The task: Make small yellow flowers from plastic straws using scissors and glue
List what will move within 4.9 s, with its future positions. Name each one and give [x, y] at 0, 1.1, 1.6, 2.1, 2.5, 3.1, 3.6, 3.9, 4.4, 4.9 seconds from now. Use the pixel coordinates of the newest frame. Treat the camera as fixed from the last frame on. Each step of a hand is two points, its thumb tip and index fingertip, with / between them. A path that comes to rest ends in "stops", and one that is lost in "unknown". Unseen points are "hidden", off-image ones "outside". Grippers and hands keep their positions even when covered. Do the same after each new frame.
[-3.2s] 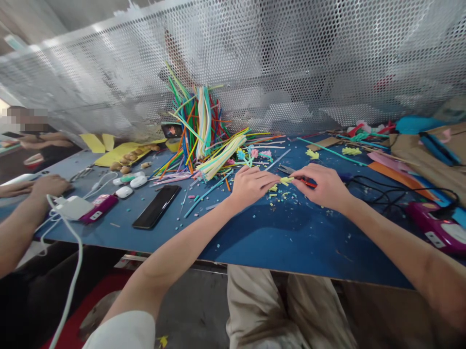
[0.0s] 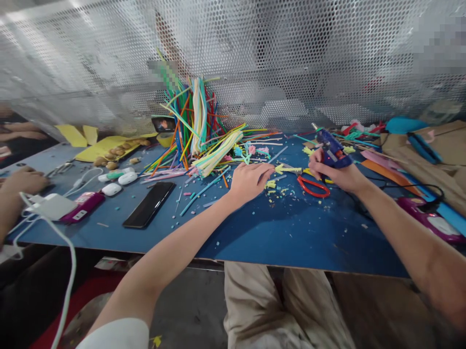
blue hot glue gun: hidden [322, 159] [322, 173] [319, 176] [318, 176] [318, 176] [323, 171] [316, 164] [315, 175] [315, 175]

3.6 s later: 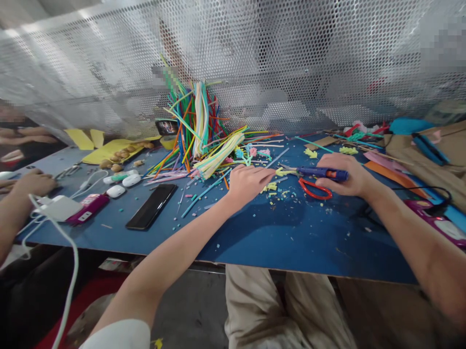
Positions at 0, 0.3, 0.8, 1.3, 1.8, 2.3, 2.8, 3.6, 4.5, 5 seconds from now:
blue hot glue gun: [323, 174] [317, 166] [312, 179] stops
left hand: [272, 175]/[274, 174] [268, 169]/[269, 168] [270, 170]/[272, 167] [269, 170]/[270, 168] [271, 173]/[272, 171] [276, 179]/[277, 177] [277, 181]/[280, 180] [276, 182]/[280, 179] [276, 179]/[276, 177] [277, 184]/[281, 178]
right hand: [314, 185]/[318, 179] [317, 177]/[319, 161] [277, 192]/[274, 189] [274, 200]/[272, 201] [293, 189]/[283, 190] [296, 182]/[287, 183] [292, 178]/[293, 178] [292, 179]/[292, 180] [296, 178]/[296, 178] [295, 178]/[296, 180]

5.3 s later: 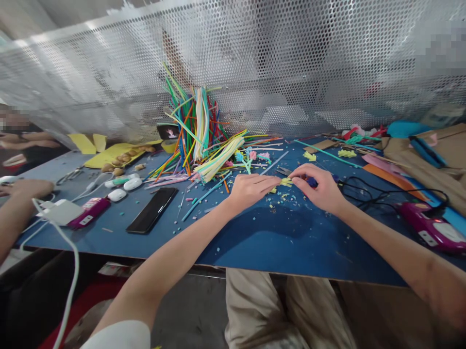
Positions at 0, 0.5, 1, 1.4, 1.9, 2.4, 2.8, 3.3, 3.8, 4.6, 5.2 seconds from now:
left hand: [276, 188]/[280, 183] [274, 187]/[280, 183] [274, 185]/[280, 183] [278, 185]/[279, 181] [280, 190]/[279, 186] [281, 191]/[280, 192] [283, 191]/[284, 195] stops
right hand: [295, 180]/[291, 181] [291, 181]/[290, 182] [292, 183]/[294, 186] [293, 182]/[292, 183] [294, 185]/[291, 186] [295, 186]/[289, 187] [297, 185]/[290, 187] [294, 189]/[287, 183] [292, 189]/[290, 188] [292, 189]/[291, 184] [309, 168]/[306, 171]

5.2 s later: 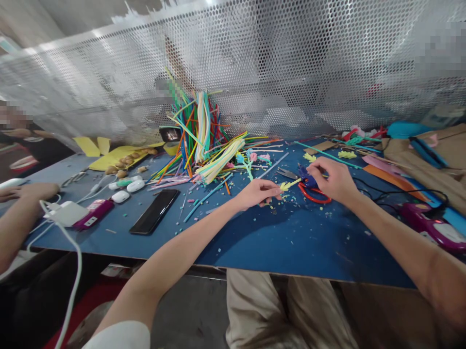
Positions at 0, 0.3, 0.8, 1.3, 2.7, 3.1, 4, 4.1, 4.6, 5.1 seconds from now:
yellow straw flower with stem: [288, 185] [287, 185] [284, 174] [281, 172] [285, 172] [282, 170] [281, 172] [281, 172] [283, 175] [283, 176]
blue hot glue gun: [312, 180] [312, 180] [316, 180] [334, 172] [347, 172] stops
scissors with red and yellow handles: [304, 183] [304, 183] [304, 183] [304, 183] [309, 160] [310, 167] [307, 179] stops
left hand: [284, 191]/[283, 196] [284, 191]/[283, 195] [280, 183]/[279, 187] [277, 179]/[277, 183] [273, 179]/[276, 175] [270, 175]/[271, 172] [269, 174]/[271, 173] [270, 175]/[271, 174] stops
right hand: [309, 169]/[307, 172] [316, 167]/[319, 163] [321, 184]/[321, 176] [341, 175]/[330, 167] [304, 174]/[314, 172] [305, 182]/[313, 179] [306, 195]/[309, 186] [305, 197]/[309, 186] [302, 197]/[311, 187] [301, 198]/[311, 188]

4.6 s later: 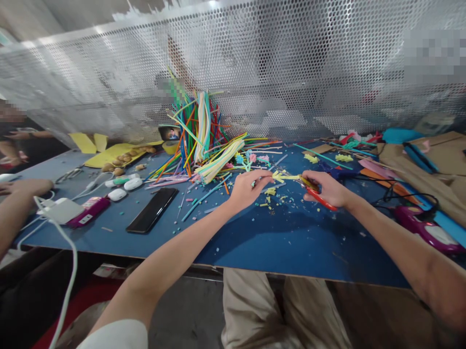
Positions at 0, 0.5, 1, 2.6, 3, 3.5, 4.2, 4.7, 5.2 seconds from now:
yellow straw flower with stem: [282, 176] [282, 177] [282, 177] [282, 176] [284, 179] [284, 182] [283, 178] [285, 183] [286, 187]
scissors with red and yellow handles: [305, 182] [304, 183] [304, 182] hidden [315, 168] [310, 174] [308, 178] [305, 184] [305, 184]
left hand: [271, 178]/[272, 177] [271, 178]/[273, 177] [271, 179]/[273, 177] [271, 179]/[273, 176] [273, 181]/[275, 179] [275, 185]/[277, 182] [273, 181]/[273, 179] [275, 185]/[276, 183] [277, 187]/[277, 185]

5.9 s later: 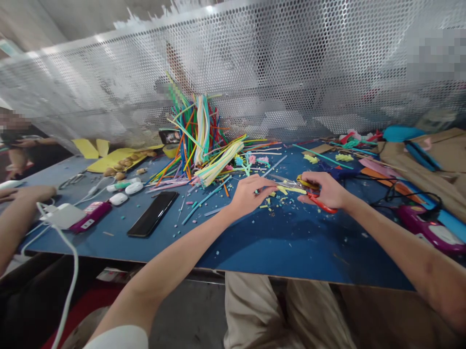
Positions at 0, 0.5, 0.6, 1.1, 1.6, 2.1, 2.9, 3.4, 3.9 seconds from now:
yellow straw flower with stem: [286, 189] [287, 189] [286, 186] [279, 174] [280, 176] [284, 181] [284, 183] [281, 183] [283, 186]
scissors with red and yellow handles: [304, 185] [305, 186] [305, 184] [303, 170] [303, 181] stops
left hand: [277, 190]/[277, 187] [278, 190]/[278, 187] [277, 189]/[278, 187] [269, 179]/[270, 178] [270, 180]/[271, 180] [272, 184]/[274, 184] [275, 188]/[276, 186] stops
right hand: [299, 200]/[311, 192] [306, 195]/[315, 191] [306, 191]/[319, 190] [300, 179]/[307, 179] [298, 181]/[298, 183] [304, 169]/[302, 176] [295, 182]/[295, 188] [294, 184]/[293, 187] [296, 187]/[295, 189]

